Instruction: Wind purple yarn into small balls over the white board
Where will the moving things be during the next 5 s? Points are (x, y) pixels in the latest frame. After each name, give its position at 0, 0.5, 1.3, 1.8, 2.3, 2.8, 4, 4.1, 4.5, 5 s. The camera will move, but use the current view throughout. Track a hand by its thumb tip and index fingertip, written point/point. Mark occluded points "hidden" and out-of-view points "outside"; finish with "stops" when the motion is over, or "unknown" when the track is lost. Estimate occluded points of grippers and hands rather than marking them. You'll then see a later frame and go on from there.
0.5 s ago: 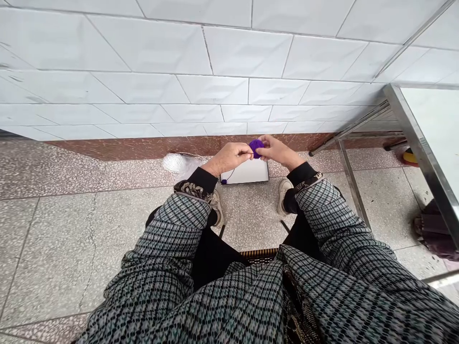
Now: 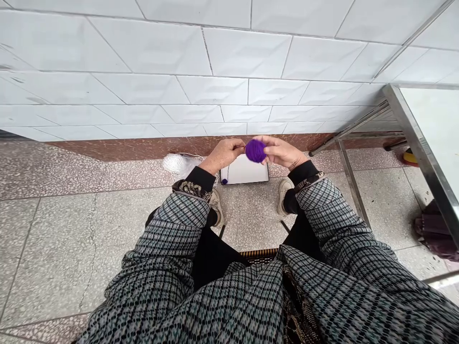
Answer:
large purple yarn ball: (255, 151) (253, 159) (254, 166) (259, 145) (258, 146) (255, 160) (261, 141) (256, 158) (265, 142) (257, 153)
tiny purple yarn ball: (224, 182) (224, 176) (252, 177) (251, 170) (249, 167) (244, 169) hidden hidden (230, 184) hidden
left hand: (245, 150)/(246, 155) (245, 151)/(247, 155) (245, 152)/(247, 157) (252, 162)/(252, 168) (247, 154)/(248, 159) (244, 151)/(247, 156) (251, 167)/(252, 173) (250, 167)/(251, 172) (247, 165)/(248, 169) (252, 170)/(252, 176)
right hand: (258, 149)/(253, 141) (253, 163)/(252, 154) (256, 168)/(251, 159) (256, 148)/(262, 140) (259, 148)/(257, 140) (254, 161)/(255, 155) (255, 142)/(260, 137) (253, 159)/(257, 151) (263, 143)/(260, 139) (255, 157)/(260, 149)

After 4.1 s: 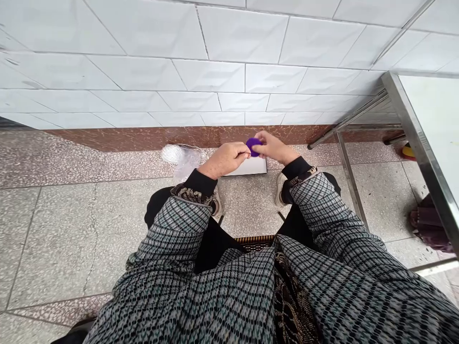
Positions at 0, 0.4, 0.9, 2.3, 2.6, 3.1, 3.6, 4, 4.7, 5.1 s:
large purple yarn ball: (253, 146) (261, 129) (254, 141) (253, 136) (254, 146) (255, 133) (250, 159) (261, 128) (259, 129) (252, 162)
right hand: (250, 147)/(254, 140) (259, 129)/(257, 126) (252, 146)/(256, 138) (252, 135)/(257, 131) (249, 146)/(255, 140) (254, 133)/(258, 126) (254, 164)/(248, 156) (255, 130)/(261, 125) (254, 131)/(259, 125) (256, 167)/(248, 157)

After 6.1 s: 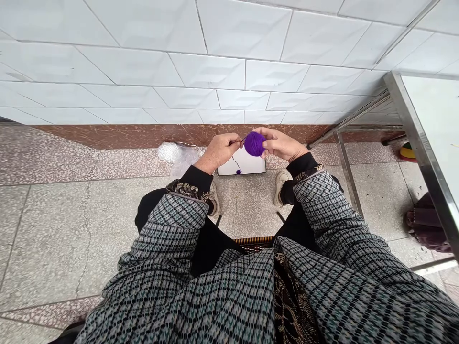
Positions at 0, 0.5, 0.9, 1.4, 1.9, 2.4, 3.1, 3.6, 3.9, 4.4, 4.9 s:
large purple yarn ball: (255, 144) (253, 151) (253, 135) (251, 154) (255, 141) (264, 124) (262, 124) (253, 153) (257, 130) (251, 154) (256, 132)
tiny purple yarn ball: (239, 172) (239, 168) (244, 172) (241, 171) (228, 172) (231, 172) (236, 171) (247, 166) (251, 160) (255, 158) (260, 157)
left hand: (240, 145)/(243, 150) (242, 147)/(245, 152) (243, 147)/(245, 152) (239, 143)/(242, 147) (249, 154)/(250, 159) (251, 159)/(252, 163) (249, 157)/(250, 162) (243, 147)/(245, 152) (244, 149)/(245, 154) (243, 147)/(245, 151) (247, 151)/(248, 155)
right hand: (257, 147)/(251, 137) (250, 153)/(252, 145) (253, 133)/(252, 129) (249, 152)/(247, 146) (251, 144)/(256, 135) (260, 120)/(266, 118) (259, 123)/(264, 118) (250, 157)/(252, 147) (255, 132)/(255, 124) (248, 155)/(249, 148) (255, 134)/(256, 125)

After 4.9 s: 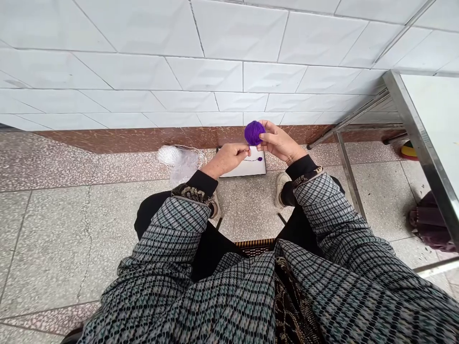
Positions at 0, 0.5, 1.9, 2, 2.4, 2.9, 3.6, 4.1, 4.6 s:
large purple yarn ball: (255, 134) (252, 160) (253, 159) (252, 164) (259, 126) (252, 164) (254, 161) (255, 135) (256, 140)
tiny purple yarn ball: (260, 159) hidden (240, 173) (239, 174) (234, 174) (229, 174) (225, 170) (234, 167) (242, 165)
left hand: (246, 153)/(248, 157) (238, 146)/(241, 150) (246, 158)/(246, 164) (242, 154)/(243, 160) (250, 161)/(250, 167) (240, 152)/(240, 157) (241, 153)/(241, 159) (250, 164)/(249, 170) (243, 153)/(242, 160)
right hand: (254, 136)/(255, 127) (253, 160)/(249, 150) (253, 162)/(251, 150) (255, 167)/(250, 156) (256, 126)/(253, 121) (256, 166)/(247, 154) (257, 164)/(248, 153) (251, 136)/(258, 129) (257, 146)/(253, 136)

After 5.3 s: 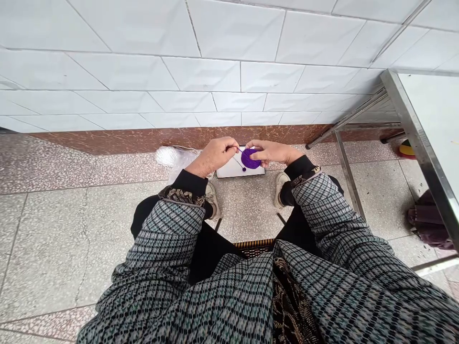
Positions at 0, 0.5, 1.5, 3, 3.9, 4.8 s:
large purple yarn ball: (251, 158) (256, 134) (253, 142) (251, 156) (251, 157) (254, 142)
left hand: (235, 149)/(238, 153) (249, 162)/(250, 167) (249, 160)/(249, 166) (236, 150)/(236, 157) (235, 150)/(236, 155) (239, 150)/(239, 156)
right hand: (249, 161)/(246, 153) (249, 133)/(257, 127) (249, 144)/(256, 135) (253, 159)/(247, 148) (254, 161)/(248, 149) (254, 146)/(249, 134)

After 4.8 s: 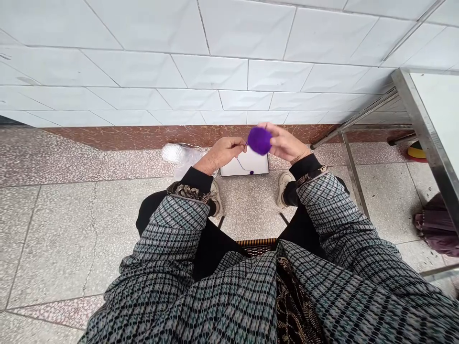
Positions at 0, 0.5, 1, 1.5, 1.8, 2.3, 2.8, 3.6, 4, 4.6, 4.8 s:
large purple yarn ball: (260, 140) (255, 153) (268, 120) (257, 158) (267, 120) (264, 134) (257, 162) (254, 168) (253, 131) (268, 136) (262, 129)
tiny purple yarn ball: (252, 172) (248, 173) (257, 171) (257, 172) (262, 169) (264, 172) hidden hidden (250, 177) (243, 176) hidden
left hand: (243, 149)/(244, 154) (248, 155)/(248, 160) (251, 159)/(250, 164) (241, 150)/(242, 155) (252, 160)/(252, 167) (244, 152)/(241, 159) (246, 156)/(246, 162) (237, 157)/(234, 164) (252, 168)/(248, 174) (243, 159)/(241, 165) (248, 163)/(245, 170)
right hand: (259, 144)/(255, 132) (256, 158)/(252, 146) (265, 123)/(262, 116) (261, 161)/(251, 150) (262, 124)/(261, 117) (266, 137)/(257, 129) (260, 167)/(254, 157) (257, 170)/(247, 159) (249, 134)/(253, 126) (269, 140)/(256, 130) (264, 128)/(259, 121)

